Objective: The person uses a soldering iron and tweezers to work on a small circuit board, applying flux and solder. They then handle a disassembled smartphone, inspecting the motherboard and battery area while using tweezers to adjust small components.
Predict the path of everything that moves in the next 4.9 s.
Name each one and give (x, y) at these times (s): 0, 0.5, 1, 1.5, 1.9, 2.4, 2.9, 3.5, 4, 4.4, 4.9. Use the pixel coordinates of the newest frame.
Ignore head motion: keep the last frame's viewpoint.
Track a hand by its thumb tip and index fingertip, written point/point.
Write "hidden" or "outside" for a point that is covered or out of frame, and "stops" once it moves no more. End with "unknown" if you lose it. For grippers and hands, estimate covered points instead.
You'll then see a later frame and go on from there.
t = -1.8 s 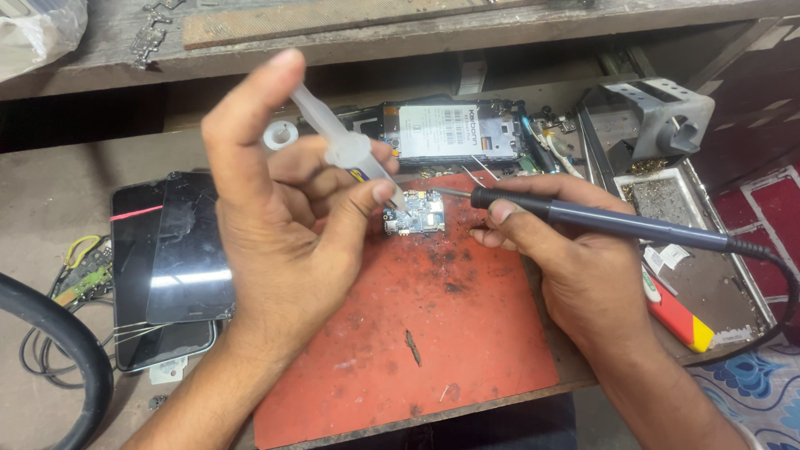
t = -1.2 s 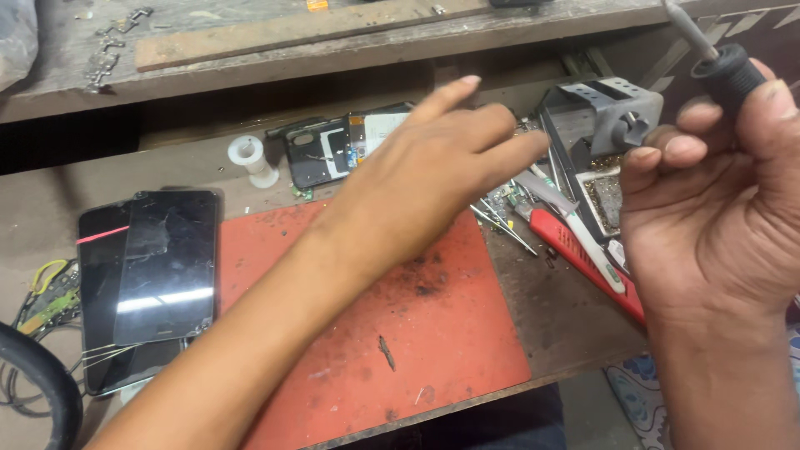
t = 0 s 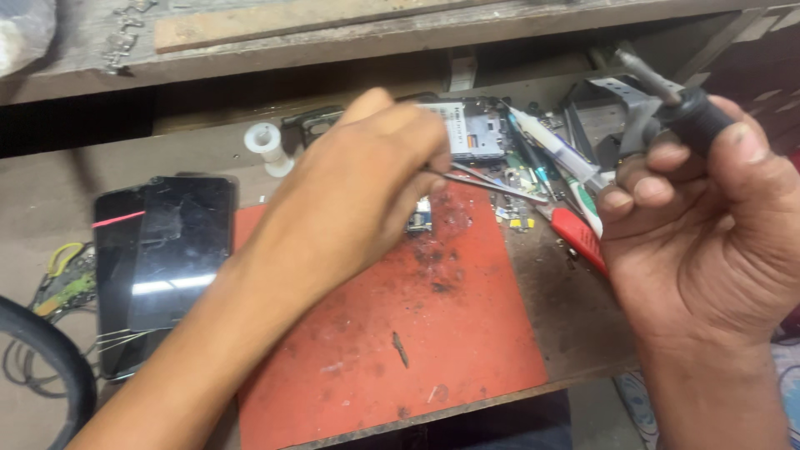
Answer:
blue-grey soldering iron: (712, 129) (608, 220) (553, 246) (551, 245) stops
black tweezers: (481, 180) (300, 163) (324, 181) (330, 187) stops
left hand: (430, 180)/(428, 163) (334, 194)/(336, 183) (356, 201)/(354, 197) (359, 207)/(361, 197) stops
right hand: (730, 153)/(707, 149) (509, 212)/(491, 189) (456, 245)/(452, 224) (453, 245)/(450, 228) stops

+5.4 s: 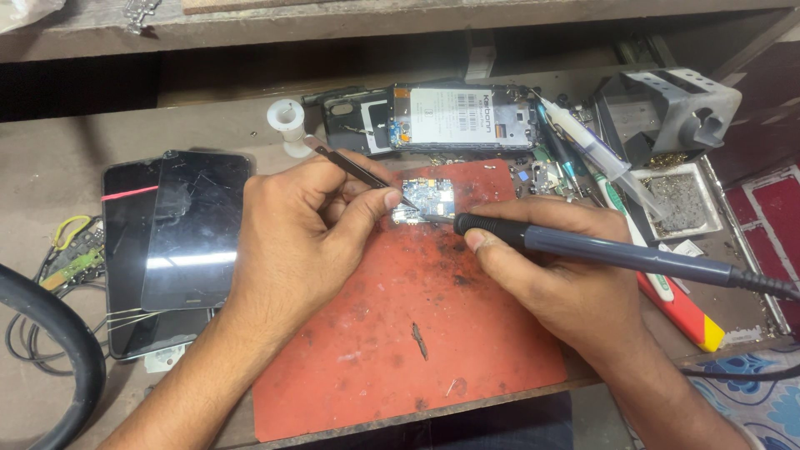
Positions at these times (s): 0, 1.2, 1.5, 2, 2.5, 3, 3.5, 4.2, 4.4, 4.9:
blue-grey soldering iron: (585, 247) (586, 248) (584, 248) (586, 249) (607, 243) (618, 234) (615, 233) (558, 210) stops
black tweezers: (359, 171) (358, 171) (357, 170) (357, 172) (356, 172) (357, 172) (326, 152) (333, 167) stops
left hand: (384, 196)/(386, 183) (384, 195)/(386, 185) (383, 195)/(386, 186) (384, 195)/(385, 186) (384, 195)/(385, 188) (385, 195)/(385, 186) (358, 170)/(358, 161) (362, 191)/(356, 196) stops
right hand: (480, 242)/(476, 219) (481, 241)/(477, 219) (479, 242)/(475, 219) (481, 242)/(477, 218) (500, 227)/(494, 207) (512, 215)/(508, 195) (508, 217)/(505, 198) (454, 215)/(454, 193) (457, 216)/(457, 198) (455, 217)/(457, 203)

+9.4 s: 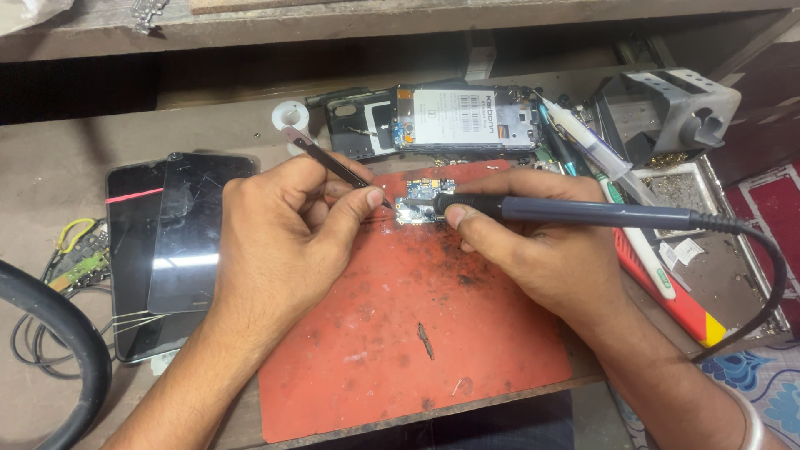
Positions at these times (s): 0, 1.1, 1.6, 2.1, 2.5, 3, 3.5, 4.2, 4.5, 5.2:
blue-grey soldering iron: (559, 211) (656, 171) outside outside outside outside outside outside outside outside
black tweezers: (336, 166) (337, 155) (606, 93) (759, 85) (742, 84) (753, 90) (748, 97) (747, 101) (744, 104) (746, 108)
left hand: (367, 193)/(365, 187) (370, 180)/(370, 172) (615, 138)/(618, 111) (725, 122)/(716, 95) (706, 124)/(702, 92) (706, 126)/(704, 92) (714, 131)/(699, 102) (717, 132)/(699, 108) (714, 133)/(695, 110) (715, 139)/(698, 115)
right hand: (457, 212)/(457, 200) (615, 147)/(598, 189) outside (758, 170)/(762, 157) (746, 175)/(770, 151) (749, 177)/(757, 161) (752, 175)/(769, 150) (754, 177)/(767, 155) (765, 174)/(773, 155) (761, 176)/(769, 159)

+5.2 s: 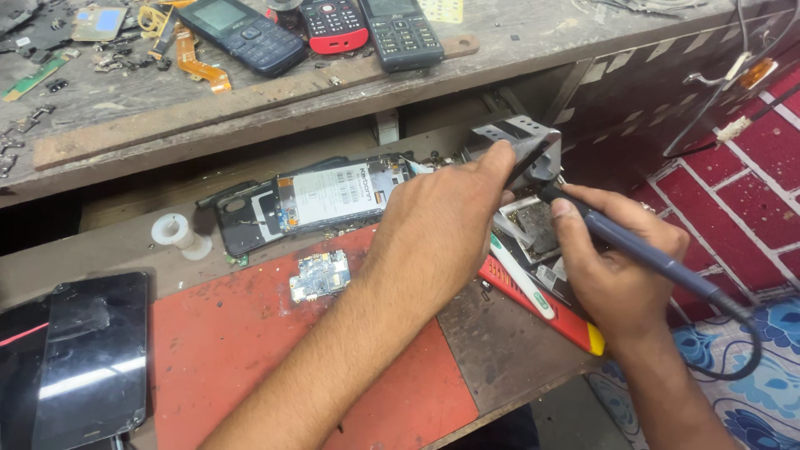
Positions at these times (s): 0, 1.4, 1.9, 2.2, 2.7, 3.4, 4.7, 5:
blue-grey soldering iron: (615, 235) (508, 248) (428, 270) (418, 284) (408, 273) (391, 289) stops
black tweezers: (519, 166) (133, 244) (200, 280) (207, 285) (210, 289) stops
left hand: (507, 192)/(490, 176) (198, 263)/(198, 242) (233, 289)/(227, 272) (241, 295)/(236, 285) (243, 299)/(237, 289) (247, 300)/(243, 296) stops
right hand: (564, 207)/(567, 192) (494, 225)/(468, 223) (378, 272)/(374, 255) (367, 288)/(367, 267) (356, 282)/(357, 268) (339, 302)/(341, 276) stops

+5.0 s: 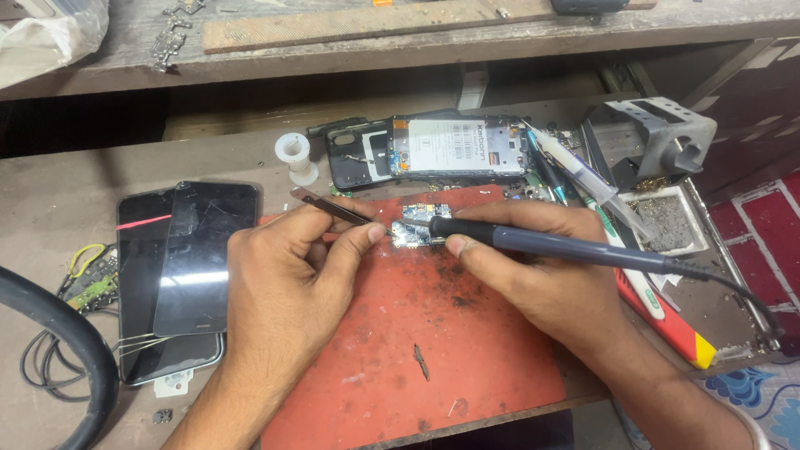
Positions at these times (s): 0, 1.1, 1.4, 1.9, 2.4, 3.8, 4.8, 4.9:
blue-grey soldering iron: (546, 244) (596, 229) (665, 209) outside outside outside stops
black tweezers: (341, 212) (342, 214) (340, 210) (464, 146) (741, 107) (716, 177) (612, 210) (610, 211)
left hand: (373, 228)/(368, 224) (373, 229)/(367, 223) (370, 224)/(361, 217) (479, 190)/(493, 151) (703, 157)/(718, 128) (685, 210)/(683, 178) (433, 185)/(458, 107) (439, 186)/(460, 98)
right hand: (460, 246)/(461, 223) (501, 220)/(493, 198) (602, 196)/(588, 174) (784, 211)/(764, 183) outside (705, 197)/(681, 181) (622, 224)/(628, 203) (612, 229)/(622, 208)

